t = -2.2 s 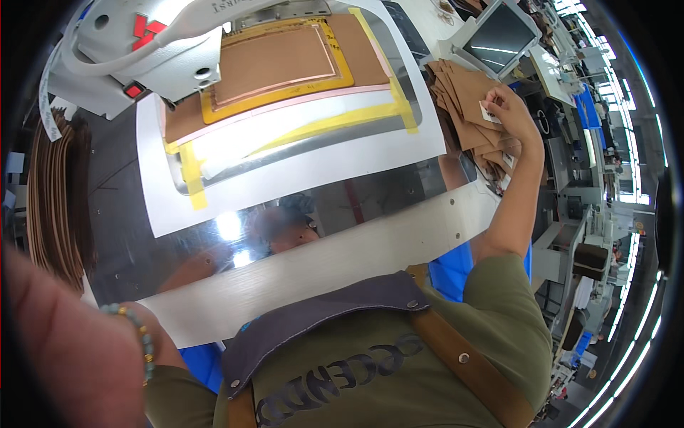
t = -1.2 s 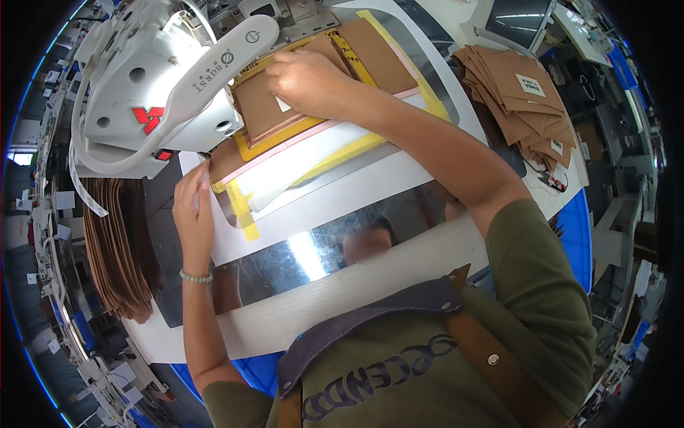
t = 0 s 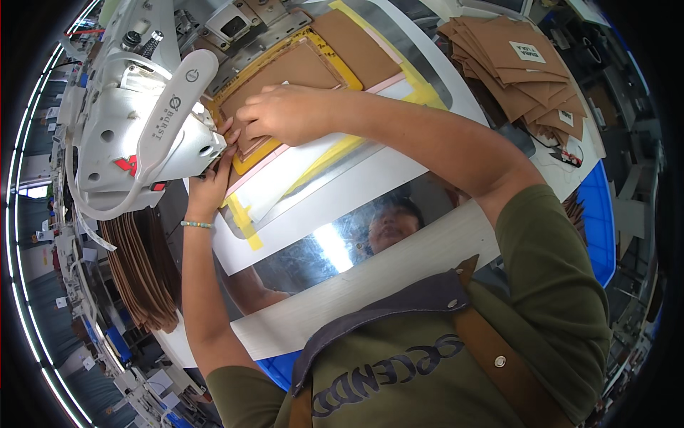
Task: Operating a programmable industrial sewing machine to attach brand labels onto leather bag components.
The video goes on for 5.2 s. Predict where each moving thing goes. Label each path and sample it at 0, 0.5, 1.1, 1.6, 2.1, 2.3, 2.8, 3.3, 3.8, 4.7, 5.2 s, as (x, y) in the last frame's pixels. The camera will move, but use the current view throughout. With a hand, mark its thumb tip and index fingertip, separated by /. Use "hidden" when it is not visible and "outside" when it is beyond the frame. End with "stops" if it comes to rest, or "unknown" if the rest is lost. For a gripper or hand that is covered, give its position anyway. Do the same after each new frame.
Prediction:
small brown pocket piece with white label: (280, 92) (279, 88) (277, 92) (277, 87) (275, 87) (278, 89) (289, 115) (300, 139) stops
large brown bag panel: (296, 91) (296, 91) (296, 91) (296, 91) (296, 91) (296, 91) (301, 116) (308, 139) stops
left hand: (234, 148)/(236, 131) (226, 137)/(231, 118) (227, 130)/(230, 115) (225, 127)/(228, 108) (228, 131)/(227, 107) (225, 130)/(229, 111) (206, 158)/(205, 148) (245, 310)/(251, 308) outside (300, 180)/(283, 144) (301, 175)/(282, 143)
right hand: (266, 137)/(253, 141) (264, 134)/(247, 136) (267, 134)/(246, 145) (268, 130)/(249, 142) (265, 133)/(250, 142) (266, 134)/(249, 144) (264, 128)/(244, 135) (282, 144)/(260, 153) (367, 107)/(347, 99) (364, 102)/(339, 89) (364, 105)/(334, 90)

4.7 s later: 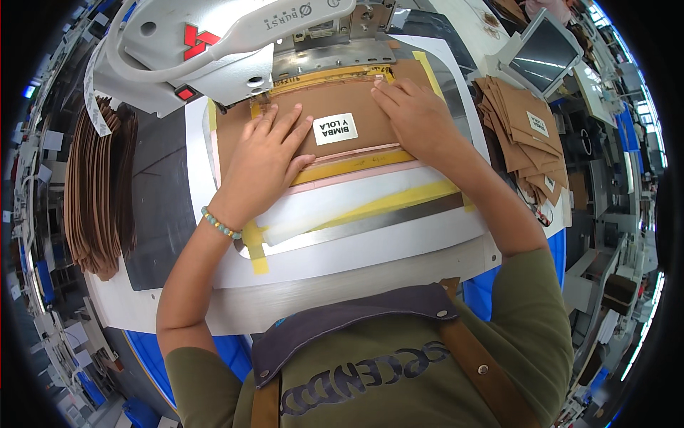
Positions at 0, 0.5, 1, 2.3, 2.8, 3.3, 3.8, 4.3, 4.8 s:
small brown pocket piece with white label: (333, 122) (329, 123) (296, 125) (227, 146) (226, 150) (225, 147) (222, 135) (221, 112) (223, 101)
large brown bag panel: (329, 126) (324, 126) (293, 130) (236, 150) (233, 153) (231, 150) (229, 139) (227, 117) (237, 105)
left hand: (309, 157)/(308, 118) (312, 153)/(306, 116) (314, 152)/(307, 118) (252, 145)/(254, 121) (265, 197)/(269, 157) (270, 197)/(275, 155) (263, 183)/(271, 139) (256, 148)/(264, 113) (231, 132)/(234, 111)
right hand: (393, 111)/(377, 91) (391, 114)/(372, 90) (361, 119)/(340, 96) (332, 133)/(320, 117) (302, 178)/(281, 166) (303, 183)/(286, 172) (296, 171)/(280, 155) (293, 165)/(283, 156) (291, 171)/(285, 165)

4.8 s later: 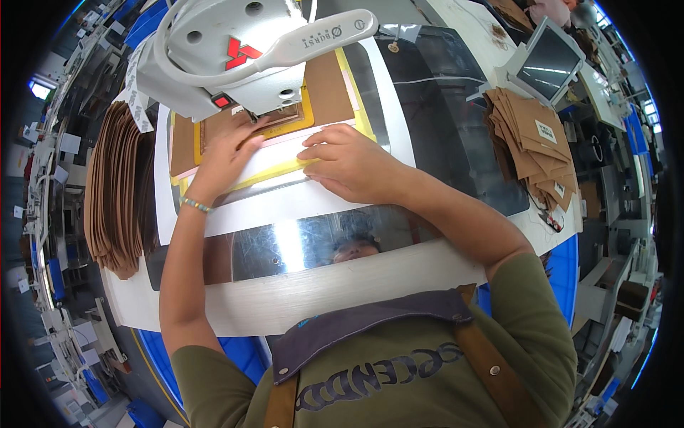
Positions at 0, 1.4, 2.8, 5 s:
small brown pocket piece with white label: (251, 111) (333, 89) (170, 299) hidden
large brown bag panel: (264, 116) (334, 92) (177, 265) hidden
left hand: (256, 142)/(260, 122) (258, 124)/(247, 116) (166, 349)/(141, 336) (266, 200)/(269, 171)
right hand: (315, 179)/(309, 173) (323, 179)/(308, 158) (348, 123)/(341, 117) unknown

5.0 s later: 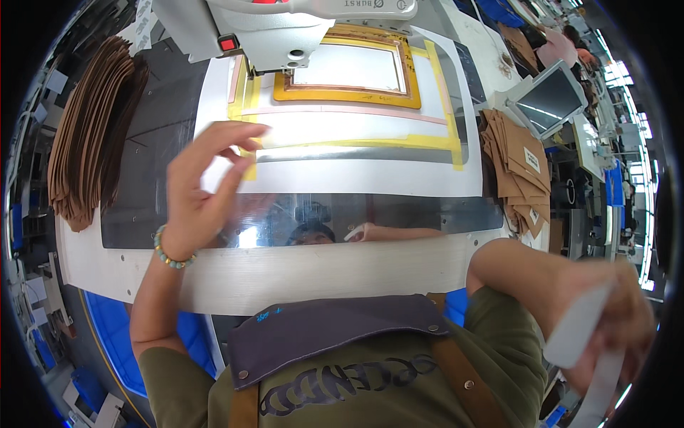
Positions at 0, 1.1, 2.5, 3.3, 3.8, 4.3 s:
left hand: (246, 162)/(257, 129) (282, 135)/(273, 104) (283, 132)/(274, 95) (271, 127)/(261, 89) (186, 143)/(182, 114) (120, 118)/(120, 108)
right hand: (608, 398)/(615, 378) (334, 81)/(334, 81) (401, 92)/(396, 96) unknown

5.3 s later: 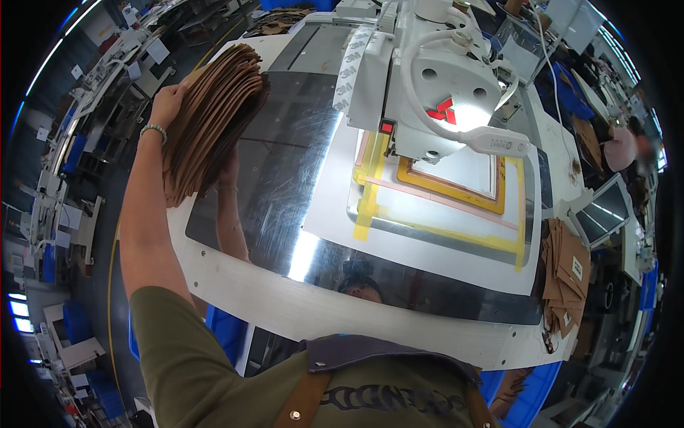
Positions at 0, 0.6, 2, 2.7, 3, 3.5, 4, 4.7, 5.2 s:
large brown bag panel: hidden hidden (298, 179) (297, 176) (293, 173) (291, 176) (300, 170) (452, 163) (459, 171)
left hand: (185, 84)/(180, 95) (167, 93)/(166, 91) (279, 236)/(284, 222) (257, 241)/(262, 226) (242, 244)/(244, 229) (206, 249)/(206, 240) (201, 238)/(202, 229) (349, 170)/(369, 162) (346, 191)/(365, 159)
right hand: (494, 333)/(491, 323) (494, 333)/(491, 324) (492, 334)/(487, 326) (490, 336)/(485, 329) (486, 347)/(481, 341) (471, 327)/(463, 317) (377, 203)/(377, 205) (512, 226)/(511, 222) (499, 242)/(510, 219)

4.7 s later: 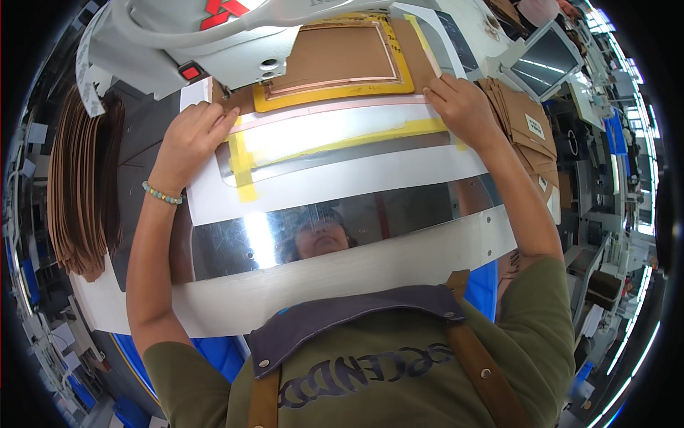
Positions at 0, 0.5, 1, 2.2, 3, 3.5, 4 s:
left hand: (215, 131)/(229, 112) (223, 155)/(224, 111) (228, 156)/(226, 114) (218, 158)/(217, 125) unknown
right hand: (435, 102)/(431, 98) (427, 124)/(429, 95) (431, 122)/(434, 92) (425, 122)/(425, 94) (462, 119)/(459, 97) (418, 121)/(418, 89) (419, 123)/(417, 92)

